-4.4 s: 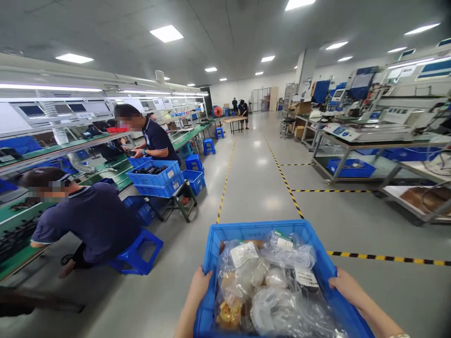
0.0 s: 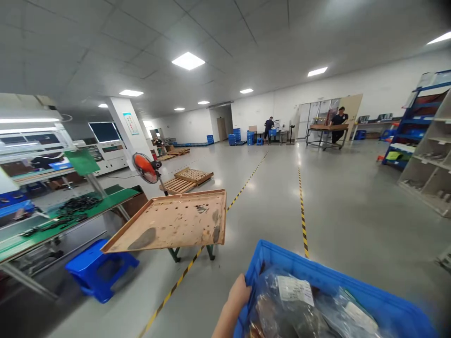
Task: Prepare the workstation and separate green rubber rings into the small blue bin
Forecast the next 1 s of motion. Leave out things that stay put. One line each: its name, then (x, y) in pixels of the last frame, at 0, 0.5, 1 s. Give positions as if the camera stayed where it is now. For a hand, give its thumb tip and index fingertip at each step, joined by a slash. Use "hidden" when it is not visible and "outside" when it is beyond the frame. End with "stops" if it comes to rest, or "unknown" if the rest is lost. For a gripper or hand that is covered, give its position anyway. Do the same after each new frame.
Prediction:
blue plastic crate of bagged parts: (321, 308) (269, 200) (249, 169)
left hand: (239, 288)/(238, 282) (233, 201)/(232, 202) (230, 169)/(229, 170)

